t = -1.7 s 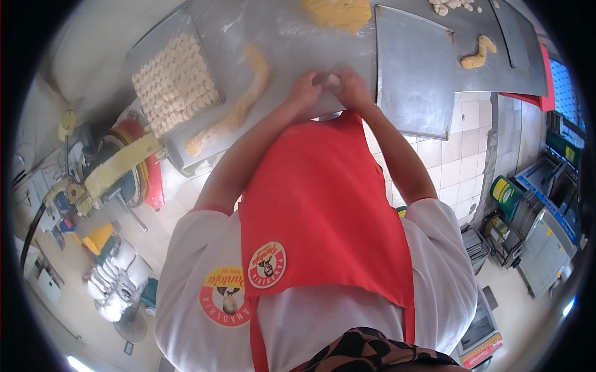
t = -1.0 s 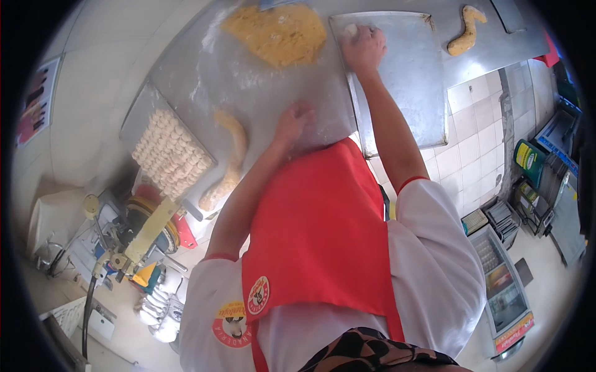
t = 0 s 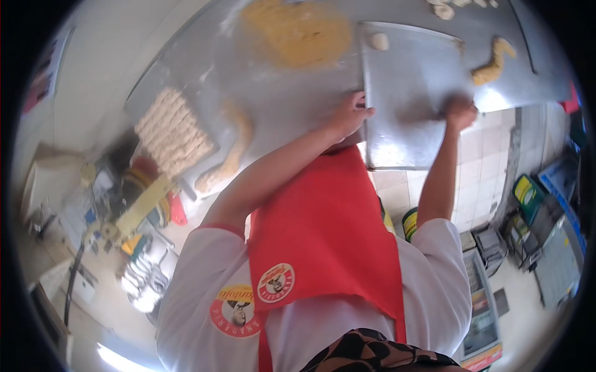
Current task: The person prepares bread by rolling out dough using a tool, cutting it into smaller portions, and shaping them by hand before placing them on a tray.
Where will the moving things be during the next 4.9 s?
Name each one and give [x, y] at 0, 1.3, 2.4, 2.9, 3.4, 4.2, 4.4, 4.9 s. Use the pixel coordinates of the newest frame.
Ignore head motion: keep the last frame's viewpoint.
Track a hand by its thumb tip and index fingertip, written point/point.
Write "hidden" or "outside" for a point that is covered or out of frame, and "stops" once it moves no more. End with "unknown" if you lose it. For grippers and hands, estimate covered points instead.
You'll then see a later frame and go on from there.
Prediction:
small white dough roll: hidden hidden [244, 124] [246, 132] [268, 127] [297, 120] [303, 114] [303, 111]
long yellow dough rope: [237, 152] [226, 168] [236, 155] stops
left hand: [370, 110]/[363, 95] [223, 123]/[212, 121] [238, 126]/[244, 118] [237, 127]/[246, 117] [257, 129]/[255, 117] [297, 122]/[293, 111] [300, 113]/[296, 106] [302, 111]/[300, 106]
right hand: [460, 93]/[466, 94] [236, 87]/[238, 86] [245, 130]/[249, 120] [244, 142]/[238, 125] [260, 131]/[259, 122] [295, 119]/[295, 110] [303, 122]/[301, 110] [309, 116]/[304, 111]

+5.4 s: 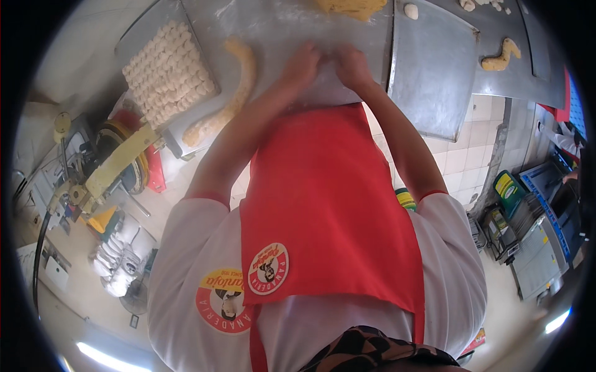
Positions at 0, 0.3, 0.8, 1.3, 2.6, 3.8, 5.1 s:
small white dough roll: [328, 60] [322, 56] [322, 64] [322, 73] [425, 12] [424, 17] [424, 17]
left hand: [322, 61]/[323, 54] [318, 58]/[319, 52] [303, 67]/[303, 57] [309, 68]/[315, 57] [410, 39]/[412, 13] [279, 62]/[270, 52] [283, 44]/[284, 40]
right hand: [334, 58]/[331, 52] [326, 55]/[330, 48] [307, 38]/[313, 25] [328, 73]/[327, 61] [422, 17]/[429, 19] [279, 51]/[279, 46] [281, 49]/[291, 38]

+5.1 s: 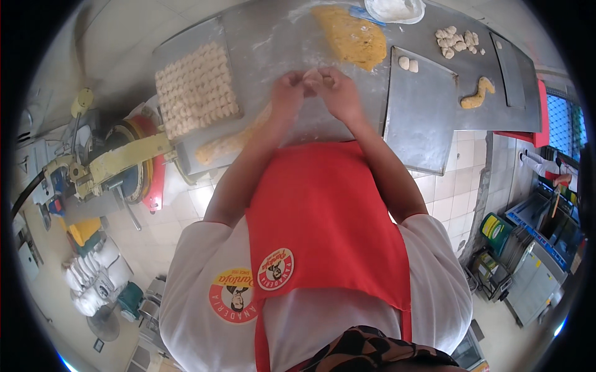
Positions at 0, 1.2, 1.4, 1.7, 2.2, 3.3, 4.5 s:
small white dough roll: [312, 79] [326, 95] [329, 98] [333, 101] [338, 105] [333, 99] [356, 104]
left hand: [311, 78]/[311, 76] [322, 91]/[320, 85] [326, 92]/[325, 86] [329, 91]/[328, 87] [332, 104]/[332, 98] [329, 106]/[325, 94] [352, 103]/[354, 96]
right hand: [313, 78]/[319, 73] [331, 88]/[326, 87] [332, 89]/[330, 85] [336, 89]/[334, 86] [341, 107]/[341, 101] [332, 98]/[330, 89] [353, 109]/[359, 100]

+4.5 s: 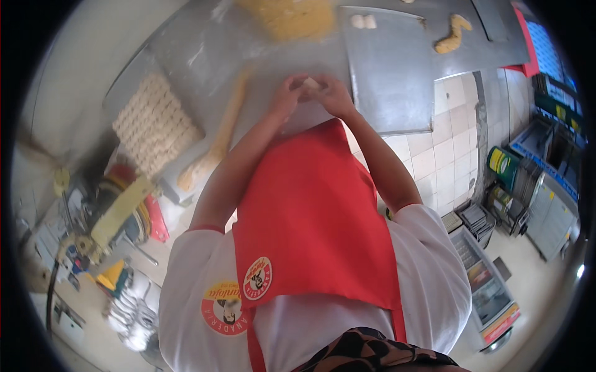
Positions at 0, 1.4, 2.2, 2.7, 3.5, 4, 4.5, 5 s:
small white dough roll: [312, 85] hidden [381, 22] stops
long yellow dough rope: [223, 139] [223, 139] [222, 145] [236, 128] [229, 122] stops
large yellow dough mass: [291, 16] [291, 16] [291, 16] [291, 16] outside [244, 32] [238, 42] [235, 56]
blue plastic dough scraper: outside outside [351, 26] [349, 59] [309, 1] outside outside [304, 22]
left hand: [308, 84]/[309, 75] [273, 100]/[267, 89] [263, 130]/[257, 114] [235, 111]/[228, 100] outside [214, 49]/[196, 46] [215, 41]/[203, 37] [218, 29]/[221, 29]
right hand: [311, 91]/[315, 78] outside [349, 30]/[355, 24] [357, 57]/[366, 58] [284, 7]/outside outside outside [299, 26]/[301, 17]

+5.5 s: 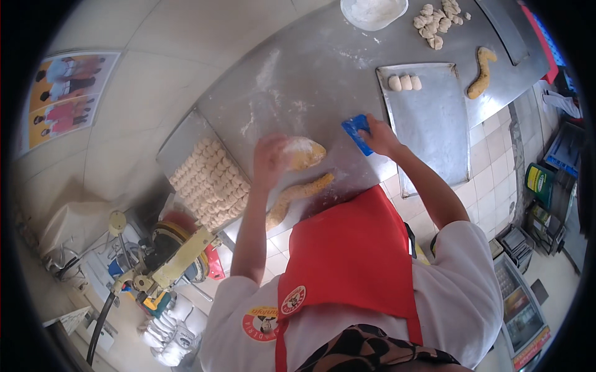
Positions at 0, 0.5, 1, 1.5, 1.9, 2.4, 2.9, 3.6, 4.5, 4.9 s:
large yellow dough mass: [298, 153] [297, 132] [284, 128] [289, 115] [293, 118] [290, 114] [292, 130] [291, 115] [295, 136] [303, 116]
left hand: [286, 152]/[282, 138] [311, 119]/[300, 102] [256, 115]/[245, 107] [276, 129]/[263, 117] [290, 109]/[274, 94] [262, 117]/[245, 107] [264, 99]/[268, 98] [255, 95]/[249, 86] [292, 118]/[287, 107] [289, 96]/[278, 82]
right hand: [356, 130]/[361, 115] [368, 5]/[373, 2] [367, 6]/[362, 6] [287, 133]/[279, 120] [303, 129]/[298, 111] [296, 82]/[292, 66] [285, 108]/[285, 100] [304, 78]/[302, 65] [300, 124]/[303, 107] [298, 84]/[302, 72]

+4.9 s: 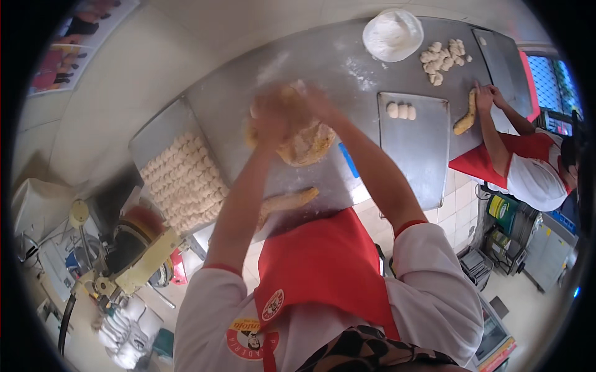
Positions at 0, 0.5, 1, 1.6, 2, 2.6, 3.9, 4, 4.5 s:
large yellow dough mass: [296, 127] [288, 137] [298, 135] [290, 134] [293, 127] [288, 138] [288, 133] [285, 130] [278, 144]
blue plastic dough scraper: [349, 160] [349, 160] [349, 160] [350, 160] [358, 108] [282, 82] [324, 109] [315, 103] [308, 141]
white flour bowl: [392, 35] [375, 36] [379, 51] stops
left hand: [286, 105]/[277, 88] [289, 138]/[283, 117] [306, 126]/[298, 115] [313, 121]/[299, 96] [264, 115]/[251, 97] [268, 135]/[262, 125] [291, 113]/[280, 102] [273, 101]/[272, 94] [279, 134]/[267, 120]
right hand: [297, 94]/[302, 82] [363, 34]/[375, 29] [310, 75]/[307, 67] [351, 151]/[369, 133] [354, 94]/[360, 90] [298, 85]/[295, 70] [318, 109]/[321, 107] [304, 103]/[307, 97] [313, 137]/[315, 131]

